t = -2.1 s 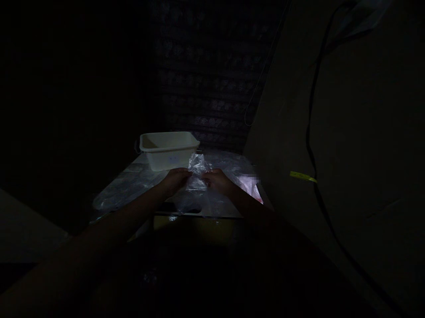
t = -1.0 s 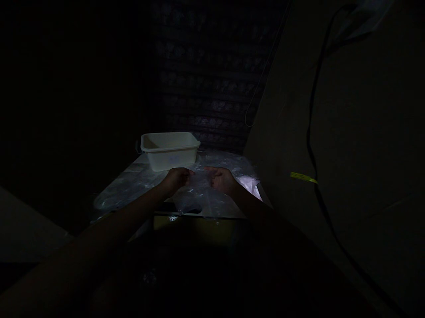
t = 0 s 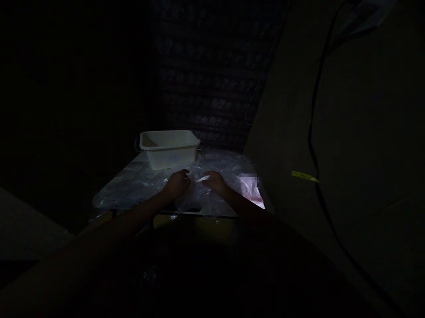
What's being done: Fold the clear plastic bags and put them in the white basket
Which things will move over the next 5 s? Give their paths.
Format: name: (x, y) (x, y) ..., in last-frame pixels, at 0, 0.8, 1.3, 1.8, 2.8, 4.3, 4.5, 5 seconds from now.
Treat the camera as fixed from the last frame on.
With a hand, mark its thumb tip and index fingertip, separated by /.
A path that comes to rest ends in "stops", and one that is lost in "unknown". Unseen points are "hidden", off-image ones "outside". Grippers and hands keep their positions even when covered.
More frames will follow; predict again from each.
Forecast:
clear plastic bag: (197, 184) (199, 190) (201, 186) (201, 182) (194, 171) (164, 152) (160, 157) (162, 160)
left hand: (192, 181)/(192, 173) (207, 209)/(202, 190) (195, 187)/(197, 185) (198, 182)/(196, 181) unknown
right hand: (202, 180)/(203, 174) (200, 200)/(201, 186) (210, 183)/(206, 181) (208, 177)/(205, 174) (199, 170)/(199, 171) (171, 143)/(170, 146) (165, 152)/(163, 154) (161, 152)/(160, 154)

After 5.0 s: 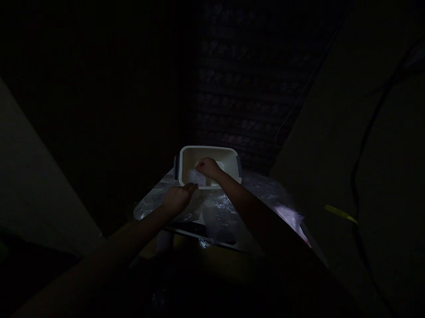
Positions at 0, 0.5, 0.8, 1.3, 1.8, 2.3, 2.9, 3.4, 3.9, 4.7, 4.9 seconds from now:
clear plastic bag: hidden hidden hidden (232, 210) (232, 210) (226, 209) (230, 205) (231, 201) (229, 203) (235, 206) (234, 202)
left hand: (188, 193)/(197, 187) (188, 190)/(196, 183) (189, 183)/(195, 171) (193, 177)/(195, 163) (212, 192)/(216, 185) (216, 198)/(216, 196) (227, 201)/(226, 198) (227, 193)/(223, 198) (221, 195)/(220, 198) (232, 198)/(228, 203) (224, 196)/(221, 199)
right hand: (197, 169)/(195, 171) (197, 169)/(191, 171) (233, 165)/(227, 165) (248, 205)/(239, 200) (220, 230)/(219, 227) (225, 228)/(221, 224) (235, 198)/(229, 196) (237, 198)/(234, 186) (238, 196)/(233, 194) (240, 197)/(236, 198) (244, 196)/(240, 197)

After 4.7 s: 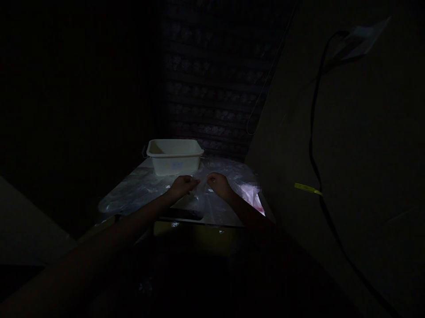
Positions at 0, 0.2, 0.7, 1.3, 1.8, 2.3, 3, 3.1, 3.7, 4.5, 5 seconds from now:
clear plastic bag: (201, 188) (200, 185) (193, 183) (190, 187) (195, 188) (198, 187) (200, 184) (200, 184) (203, 187) (191, 188) (195, 186)
left hand: (199, 182)/(196, 187) (192, 181)/(191, 185) (188, 175)/(186, 181) (187, 173)/(181, 183) (189, 178)/(186, 182) (187, 188)/(187, 191) (188, 187)/(195, 173) (189, 185)/(194, 173) (190, 187)/(199, 178) (181, 178)/(183, 179) (183, 181)/(183, 183)
right hand: (208, 180)/(205, 182) (211, 180)/(208, 181) (199, 185)/(203, 169) (195, 192)/(196, 189) (207, 180)/(205, 182) (212, 177)/(210, 179) (204, 175)/(204, 181) (205, 176)/(204, 180) (207, 176)/(207, 182) (201, 186)/(203, 187) (212, 184)/(207, 181)

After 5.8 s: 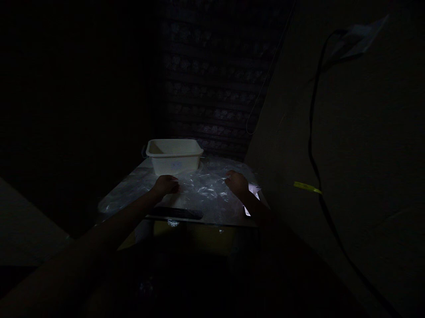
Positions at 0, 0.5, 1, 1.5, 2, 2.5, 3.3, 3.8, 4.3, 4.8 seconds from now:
left hand: (182, 183)/(178, 182) (184, 182)/(182, 172) (194, 186)/(196, 180) (192, 179)/(194, 180) (191, 176)/(192, 182) (191, 178)/(190, 185) (191, 176)/(191, 172) (185, 182)/(187, 175) (195, 202)/(195, 189) (188, 199)/(194, 186)
right hand: (228, 180)/(226, 176) (216, 182)/(214, 172) (199, 181)/(198, 179) (204, 177)/(203, 176) (208, 177)/(211, 175) (212, 181)/(206, 172) (210, 181)/(208, 181) (220, 193)/(222, 196) (229, 183)/(224, 178) (211, 188)/(209, 188)

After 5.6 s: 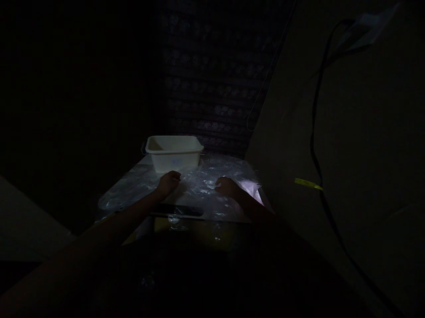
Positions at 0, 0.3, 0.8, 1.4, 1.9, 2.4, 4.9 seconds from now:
clear plastic bag: (199, 193) (198, 193) (200, 189) (198, 190) (199, 191) (208, 190) (202, 188)
clear plastic piece: hidden hidden hidden (130, 187) (114, 200) stops
right hand: (217, 189)/(216, 187) (217, 205)/(221, 210) (220, 200)/(225, 203) (216, 193)/(218, 192) (217, 191)/(214, 190) (220, 191)/(220, 190) (216, 180)/(212, 173)

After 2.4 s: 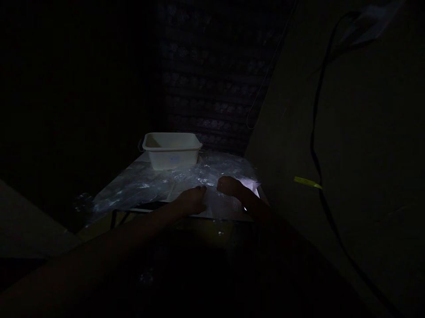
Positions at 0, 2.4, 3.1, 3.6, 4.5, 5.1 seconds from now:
clear plastic bag: (207, 188) (200, 186) (198, 188) (199, 188) (197, 182) (196, 186)
left hand: (204, 206)/(205, 193) (181, 194)/(189, 194) (174, 203)/(183, 199) (176, 202)/(185, 195) (182, 182)/(181, 186) (183, 188)/(180, 183)
right hand: (218, 189)/(219, 188) (214, 178)/(211, 171) (216, 185)/(212, 181) (219, 199)/(212, 190) (212, 182)/(213, 187) (211, 182)/(213, 183)

